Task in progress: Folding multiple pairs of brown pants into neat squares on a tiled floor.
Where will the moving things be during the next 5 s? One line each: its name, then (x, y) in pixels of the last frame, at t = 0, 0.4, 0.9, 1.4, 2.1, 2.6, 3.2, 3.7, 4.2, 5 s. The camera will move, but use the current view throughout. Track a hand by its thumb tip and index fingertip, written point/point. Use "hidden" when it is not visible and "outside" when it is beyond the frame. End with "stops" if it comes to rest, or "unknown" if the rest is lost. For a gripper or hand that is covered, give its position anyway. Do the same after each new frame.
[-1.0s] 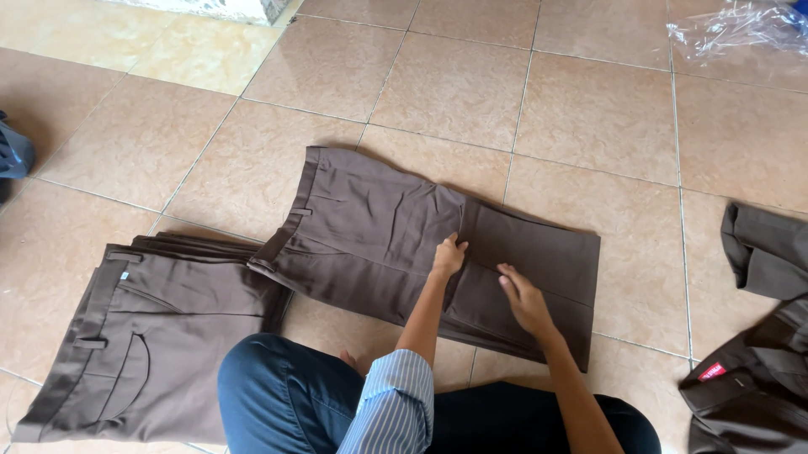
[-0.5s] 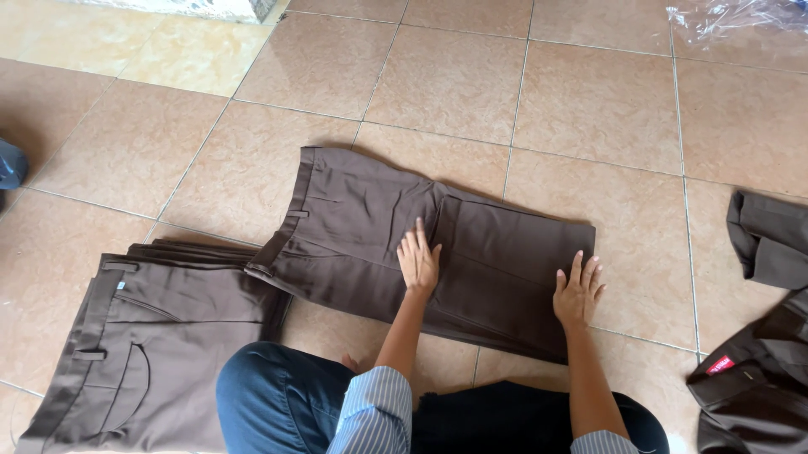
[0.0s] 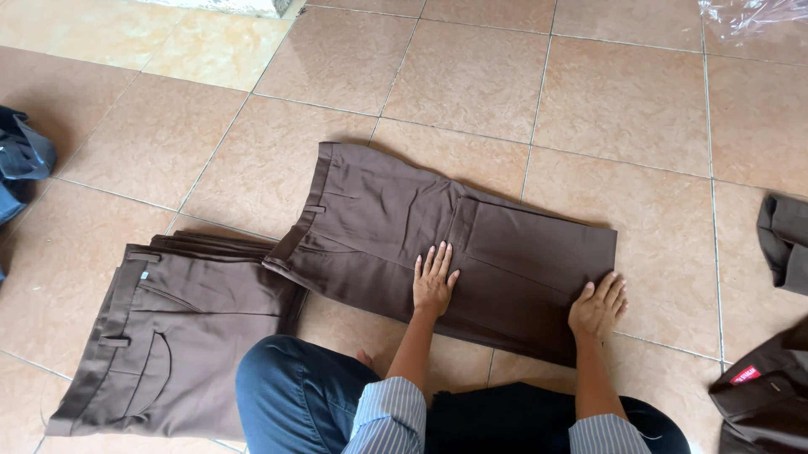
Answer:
brown pants: (448, 252) (446, 261) (525, 299) (479, 285) (470, 272) (470, 276) (513, 208) (472, 288) stops
left hand: (459, 272)/(451, 247) (461, 293)/(450, 267) (546, 346)/(539, 321) (499, 246)/(478, 226) (422, 256)/(414, 231) (404, 246)/(391, 241) (419, 206)/(413, 190) (399, 258)/(409, 257) (469, 296)/(469, 268) (421, 273)/(390, 255)
right hand: (588, 282)/(609, 271) (590, 299)/(604, 307) (687, 281)/(690, 285) (462, 252)/(477, 248) (510, 288)/(525, 272) (535, 292)/(558, 293) (587, 250)/(602, 226) (576, 334)/(551, 332) (476, 299)/(476, 274) (540, 301)/(561, 291)

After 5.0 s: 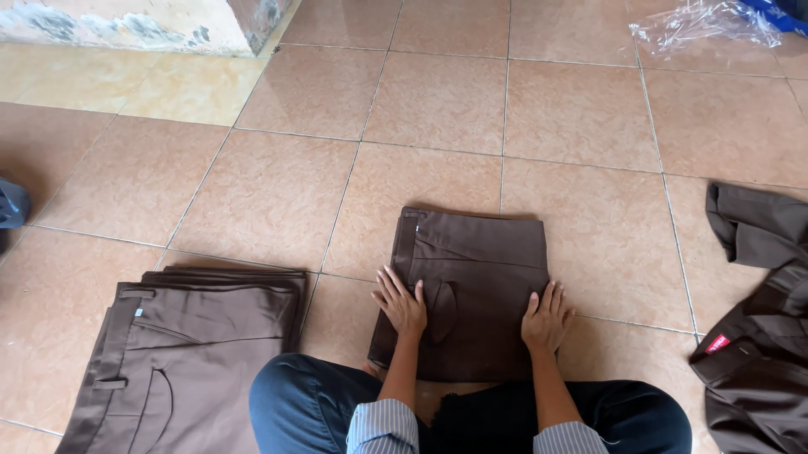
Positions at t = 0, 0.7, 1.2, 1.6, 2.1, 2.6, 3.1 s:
brown pants: (467, 295) (473, 314) (402, 273) (270, 273) (172, 355) (202, 365) (194, 376)
left hand: (421, 281)/(389, 267) (409, 281)/(400, 276) (305, 241)/(299, 231) (123, 256)/(117, 244) (35, 336)/(31, 329) (96, 390)/(23, 423) (191, 423)/(207, 426)
right hand: (535, 295)/(553, 283) (531, 307)/(542, 307) (480, 272)/(489, 257) (357, 266)/(363, 248) (243, 339)/(266, 318) (262, 413)/(288, 360) (281, 400)/(263, 396)

